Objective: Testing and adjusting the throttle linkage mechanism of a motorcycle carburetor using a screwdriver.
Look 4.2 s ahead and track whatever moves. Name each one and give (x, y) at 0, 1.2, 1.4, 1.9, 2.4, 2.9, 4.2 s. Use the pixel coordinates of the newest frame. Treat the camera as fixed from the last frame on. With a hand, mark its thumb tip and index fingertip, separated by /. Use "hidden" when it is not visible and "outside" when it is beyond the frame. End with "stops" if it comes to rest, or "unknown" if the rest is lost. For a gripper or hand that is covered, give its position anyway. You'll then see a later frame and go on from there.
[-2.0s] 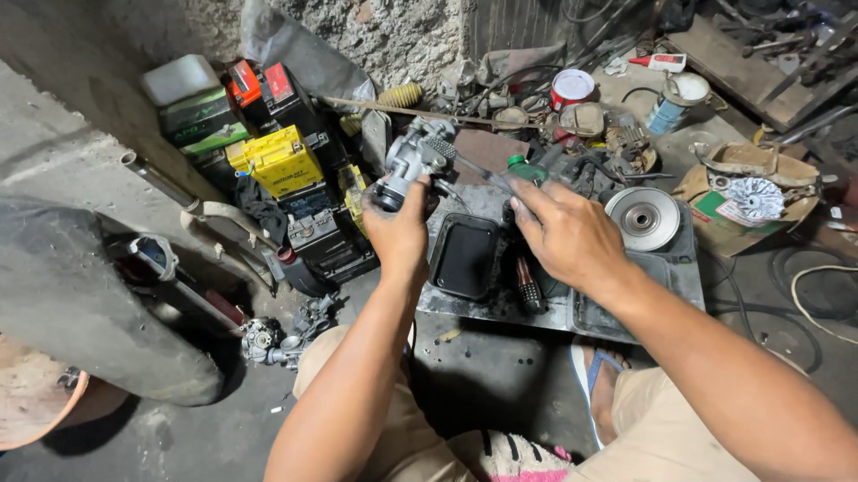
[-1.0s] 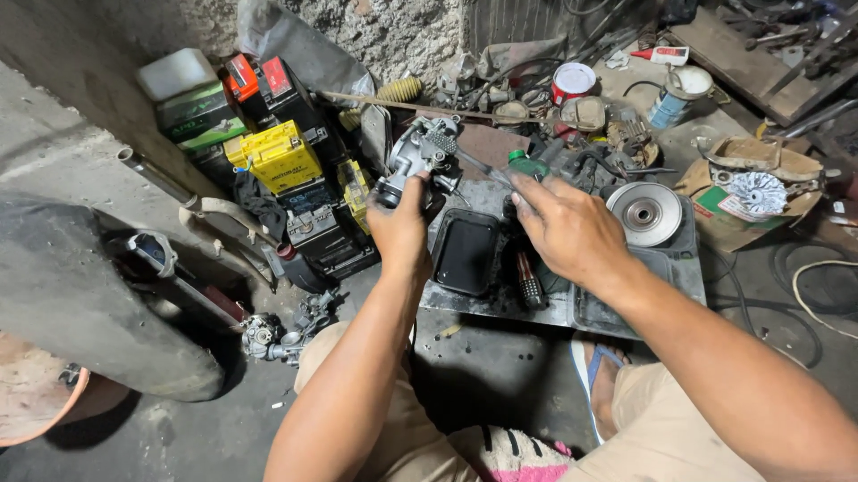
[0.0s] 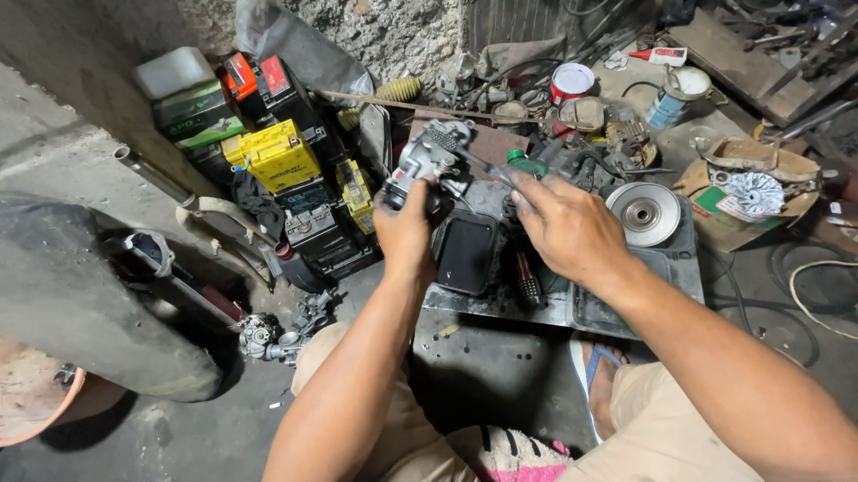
left hand: (430, 176)/(408, 185) (419, 175)/(394, 183) (431, 178)/(401, 184) (425, 176)/(395, 184) (418, 171)/(390, 181) (435, 181)/(404, 188) (431, 168)/(411, 178)

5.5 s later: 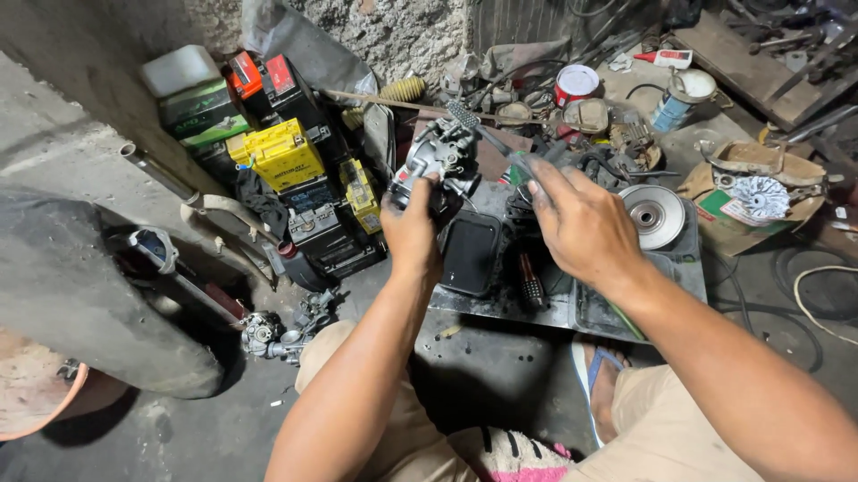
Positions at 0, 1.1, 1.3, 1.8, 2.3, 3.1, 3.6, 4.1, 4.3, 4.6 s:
dirty grey toothbrush: (515, 155) (522, 157) (540, 137) (538, 154) (524, 148) (528, 155) (507, 166) (531, 147) (520, 159) (526, 149)
left hand: (437, 172)/(416, 181) (418, 169)/(412, 182) (426, 177)/(412, 185) (431, 174)/(412, 181) (431, 175)/(418, 185) (423, 175)/(405, 185) (442, 182)/(412, 182) (444, 185)/(410, 182) stops
right hand: (538, 193)/(529, 169) (542, 185)/(541, 165) (559, 170)/(558, 150) (555, 176)/(554, 162) (545, 181)/(543, 162) (545, 182)/(539, 163) (534, 193)/(526, 173) (551, 175)/(546, 158) (547, 183)/(540, 167) (551, 180)/(544, 167)

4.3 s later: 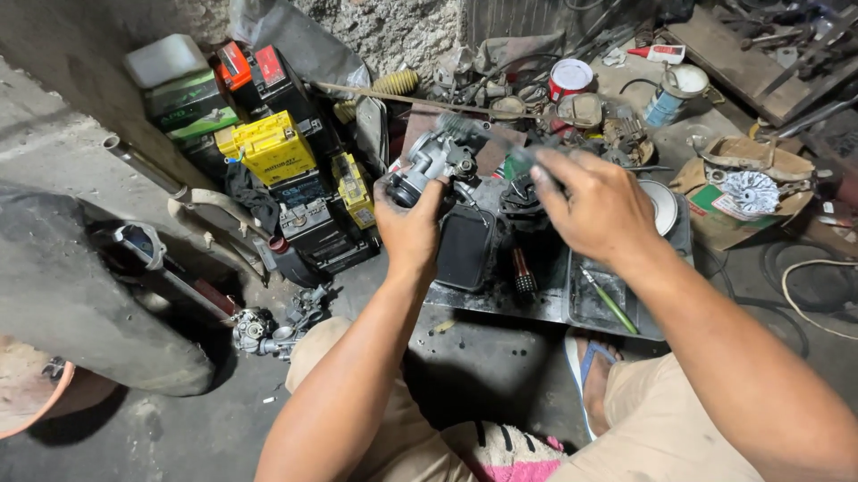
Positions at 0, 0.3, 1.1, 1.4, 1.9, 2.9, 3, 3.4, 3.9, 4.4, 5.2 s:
silver carburetor with black cap: (436, 161) (441, 163) (449, 178) (454, 190) (451, 190) (452, 190) (449, 188) (450, 190) (451, 192) (453, 192) (460, 181)
dirty grey toothbrush: (516, 151) (522, 141) (537, 153) (554, 164) (557, 164) (548, 164) (564, 152) (565, 155) (583, 148) (559, 166) (522, 162)
left hand: (441, 178)/(407, 174) (446, 177)/(413, 172) (454, 188)/(415, 171) (457, 201)/(427, 152) (446, 194)/(422, 158) (446, 199)/(421, 154) (442, 193)/(412, 150) (439, 194)/(423, 163) (440, 196)/(426, 164) (444, 193)/(429, 165) (454, 181)/(424, 166)
right hand: (544, 175)/(536, 159) (548, 172)/(541, 159) (553, 155)/(559, 161) (553, 154)/(576, 165) (557, 169)/(585, 155) (554, 161)/(585, 158) (567, 159)/(600, 135) (566, 163)/(605, 150) (580, 151)/(614, 122) (568, 163)/(588, 162) (544, 169)/(566, 174)

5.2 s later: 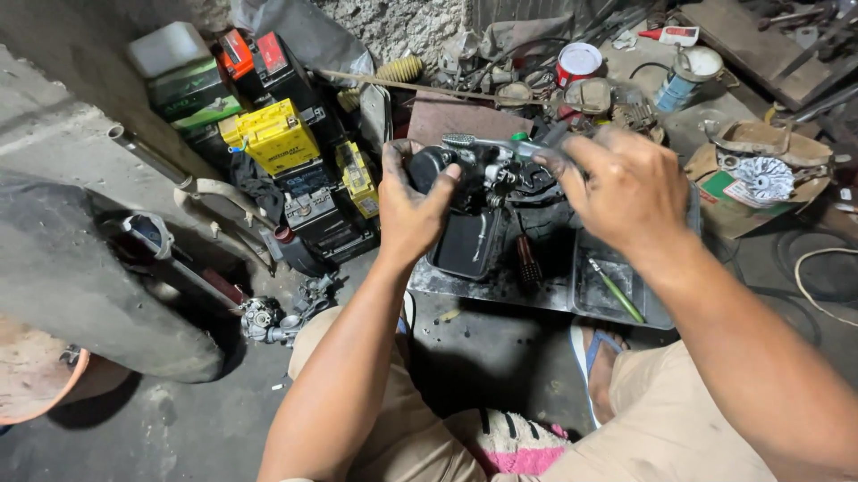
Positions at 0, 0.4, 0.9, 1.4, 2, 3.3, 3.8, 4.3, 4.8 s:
silver carburetor with black cap: (463, 171) (474, 159) (455, 157) (454, 160) (466, 159) (468, 171) (438, 166) (444, 167) (448, 173)
dirty grey toothbrush: (526, 151) (518, 151) (539, 155) (526, 147) (539, 95) (507, 131) (534, 139) (557, 146) (578, 152)
left hand: (456, 171)/(426, 156) (483, 183)/(439, 156) (483, 190)/(432, 153) (482, 205)/(447, 157) (478, 225)/(472, 172) (514, 224)/(437, 142) (473, 211)/(400, 136) (476, 217)/(403, 135) (477, 234)/(415, 135)
right hand: (548, 158)/(570, 163) (540, 171)/(550, 157) (561, 174)/(586, 152) (544, 174)/(568, 162) (512, 160)/(532, 149) (480, 174)/(498, 191) (545, 208)/(541, 205) (538, 232)/(543, 238) (561, 135)/(576, 164)

